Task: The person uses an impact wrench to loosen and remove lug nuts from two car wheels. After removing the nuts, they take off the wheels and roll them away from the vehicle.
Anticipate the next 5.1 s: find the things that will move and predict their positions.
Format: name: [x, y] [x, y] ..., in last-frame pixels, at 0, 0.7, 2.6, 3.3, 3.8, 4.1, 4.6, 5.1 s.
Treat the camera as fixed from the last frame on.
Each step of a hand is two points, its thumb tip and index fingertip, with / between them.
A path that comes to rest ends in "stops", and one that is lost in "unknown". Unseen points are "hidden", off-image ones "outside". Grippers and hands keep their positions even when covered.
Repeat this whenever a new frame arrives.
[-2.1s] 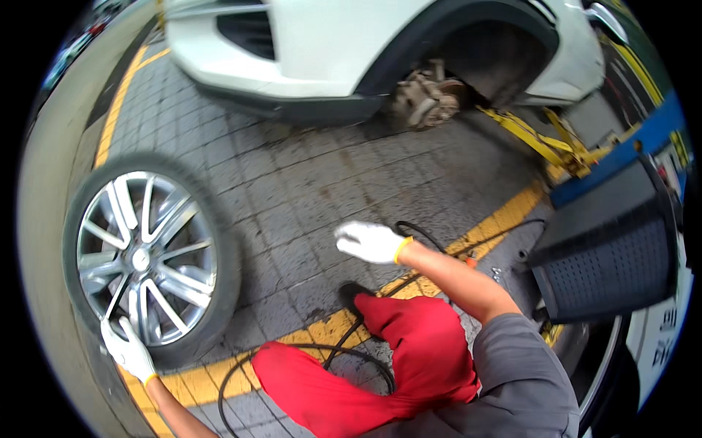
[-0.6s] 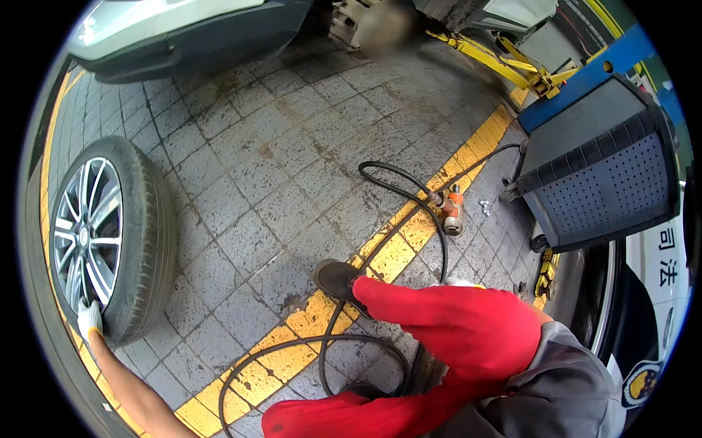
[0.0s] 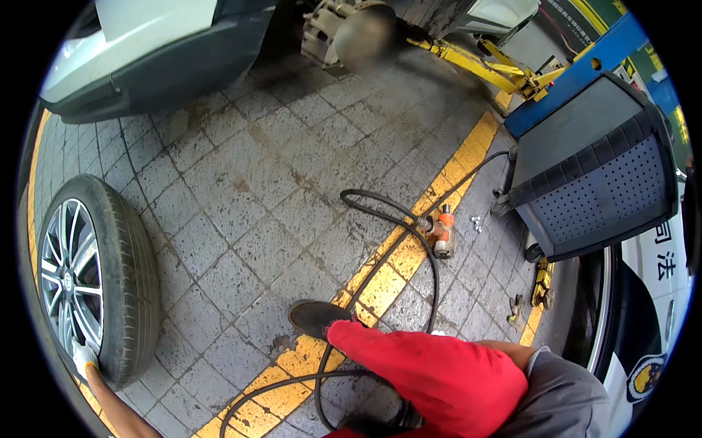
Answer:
loose car wheel with silver alloy rim: [93, 280] [109, 313] [56, 341] stops
orange and grey impact wrench: [442, 231] [442, 231] [361, 409] hidden hidden hidden hidden hidden
black air hose: [367, 279] [367, 279] [446, 166] hidden hidden hidden hidden [39, 146]
left hand: [84, 338]/[74, 333] [108, 379]/[90, 373] unknown
right hand: [309, 310]/[320, 302] [416, 340]/[432, 334] outside unknown

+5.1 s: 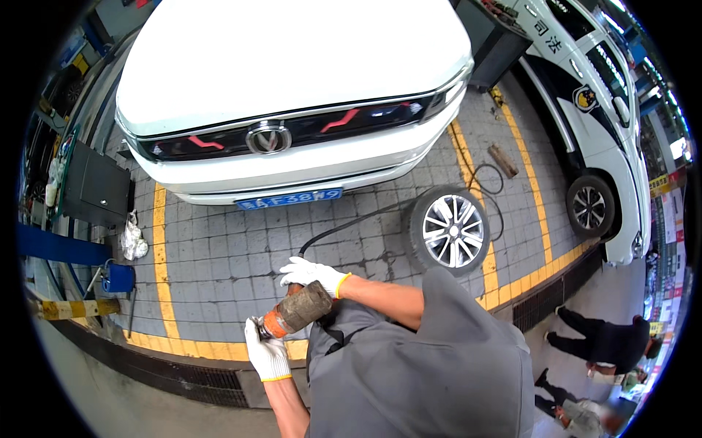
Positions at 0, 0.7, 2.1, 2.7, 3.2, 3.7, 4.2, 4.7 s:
orange and grey impact wrench: [296, 311] [148, 314] [94, 164] [125, 117] [146, 108] [157, 105] [180, 121] [194, 120]
black air hose: [356, 220] [216, 254] hidden [143, 132] [151, 134] [161, 139] [175, 151] [181, 152]
left hand: [247, 323]/[251, 322] [115, 321]/[118, 319] [90, 132]/[88, 141] [137, 83]/[133, 92] [170, 87]/[162, 95] [178, 98]/[172, 100] [198, 114]/[193, 116] [205, 110]/[202, 115]
right hand: [302, 298]/[281, 283] [159, 312]/[147, 301] [97, 171]/[101, 163] [128, 124]/[136, 114] [146, 115]/[155, 107] [158, 115]/[165, 112] [180, 129]/[185, 128] [195, 128]/[201, 125]

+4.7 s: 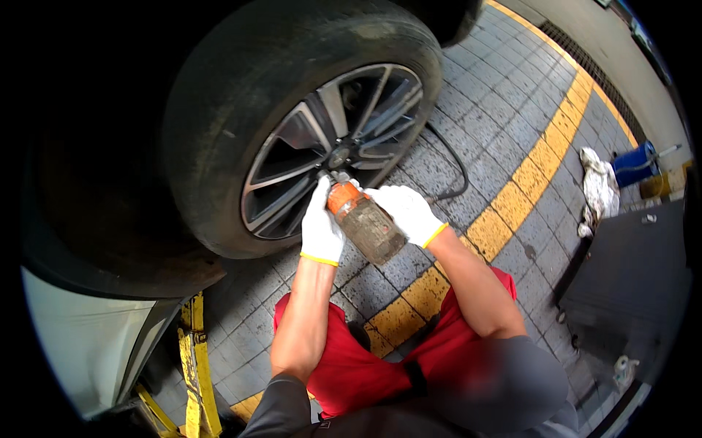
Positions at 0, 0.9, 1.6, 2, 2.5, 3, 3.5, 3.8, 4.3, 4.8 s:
orange and grey impact wrench: [365, 222] [396, 200] [384, 201] [370, 205] [375, 217] [366, 206] [396, 227] [402, 208] [377, 182] [372, 179]
black air hose: [457, 160] [435, 161] [421, 172] [425, 174] [431, 172] [429, 171] [442, 176] [442, 169] stops
left hand: [324, 178]/[343, 179] [353, 165]/[369, 162] [343, 165]/[360, 165] [334, 168]/[351, 165] [337, 175]/[354, 176] [327, 166]/[343, 167] [336, 163]/[343, 169] [337, 168]/[343, 165] [332, 148]/[349, 145] [331, 138]/[348, 141]
right hand: [380, 212]/[367, 194] [385, 210]/[382, 206] [373, 211]/[361, 201] [366, 217]/[361, 202] [374, 214]/[363, 208] [367, 203]/[355, 198] [403, 222]/[390, 213] [401, 216]/[391, 204] [379, 185]/[365, 179] [351, 194]/[346, 178]

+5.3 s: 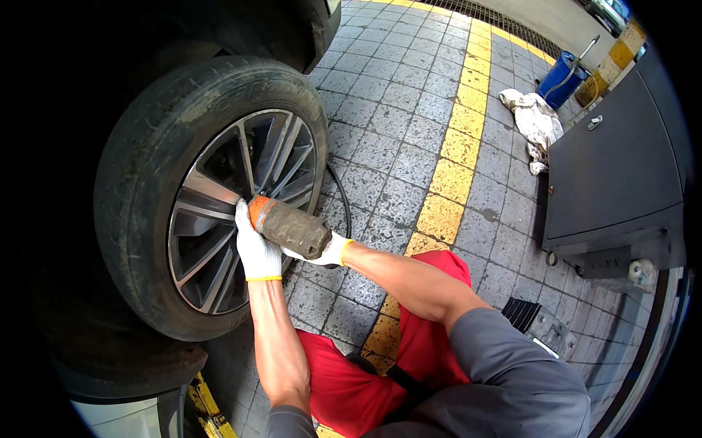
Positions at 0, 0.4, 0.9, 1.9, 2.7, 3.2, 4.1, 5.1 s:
orange and grey impact wrench: [290, 227] [286, 228] [283, 236] [314, 240] [306, 216] [305, 221] [309, 218] [318, 220]
black air hose: [344, 199] [339, 206] [343, 198] [352, 193] [360, 185] [360, 188] [349, 190] [345, 184]
left hand: [238, 204]/[254, 199] [236, 205]/[254, 200] [237, 209]/[252, 202] [243, 204]/[254, 202] [259, 199]/[273, 194] [261, 194]/[279, 194] [264, 190]/[280, 192] [270, 197]/[287, 194]
right hand: [286, 257]/[276, 240] [283, 258]/[272, 240] [291, 232]/[277, 228] [328, 235]/[315, 236] [297, 244]/[292, 219] [293, 247]/[285, 226] [299, 249]/[288, 226] [313, 250]/[305, 225]

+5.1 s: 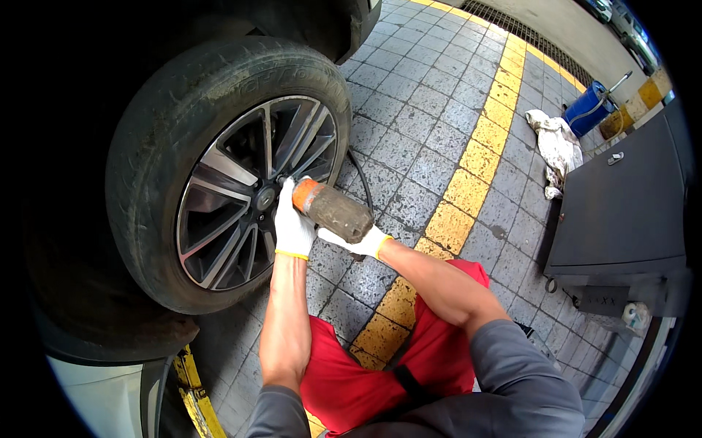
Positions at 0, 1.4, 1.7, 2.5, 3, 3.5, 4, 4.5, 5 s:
orange and grey impact wrench: [331, 210] [337, 218] [348, 223] [304, 241] [333, 225] [338, 221] [328, 228] [324, 231] [323, 231]
black air hose: [363, 178] [380, 183] [379, 179] [374, 187] [377, 169] [377, 173] [371, 176] [369, 181] [369, 183]
left hand: [287, 180]/[304, 180] [278, 178]/[292, 180] [280, 207]/[285, 197] [267, 219]/[287, 212] [281, 202]/[296, 204] [285, 198]/[296, 201] [282, 203]/[295, 204] stops
right hand: [321, 239]/[317, 213] [342, 240]/[331, 227] [352, 230]/[338, 226] [320, 230]/[308, 223] [339, 222]/[334, 220] [344, 220]/[338, 220] [327, 242]/[324, 232] [324, 247]/[318, 230] [321, 248]/[313, 229]

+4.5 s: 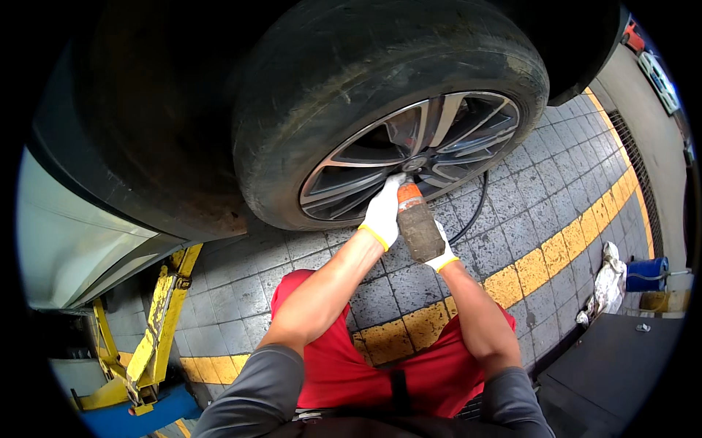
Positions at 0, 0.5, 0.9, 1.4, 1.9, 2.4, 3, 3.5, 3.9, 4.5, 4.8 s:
orange and grey impact wrench: [418, 222] [417, 222] [414, 222] [409, 223] [409, 222] [387, 216] [407, 236] [425, 218] [411, 210] stops
black air hose: [479, 208] [478, 210] [481, 209] [484, 212] [492, 213] [485, 212] [499, 218] [499, 213] [503, 207] stops
left hand: [400, 175]/[409, 182] [400, 173]/[408, 182] [399, 173]/[406, 181] [393, 175]/[401, 182] [396, 173]/[404, 182] [382, 165]/[390, 179] [385, 167]/[393, 173] [391, 192]/[393, 186] [399, 167]/[410, 178] [399, 162]/[411, 176] [395, 162]/[407, 175]
right hand: [404, 234]/[408, 216] [401, 234]/[404, 212] [402, 235]/[406, 214] [408, 230]/[403, 216] [412, 220]/[404, 211] [383, 232]/[390, 207] [415, 246]/[411, 226] [427, 229]/[423, 209] [411, 216]/[408, 198] [415, 205]/[406, 196] [403, 223]/[406, 200]

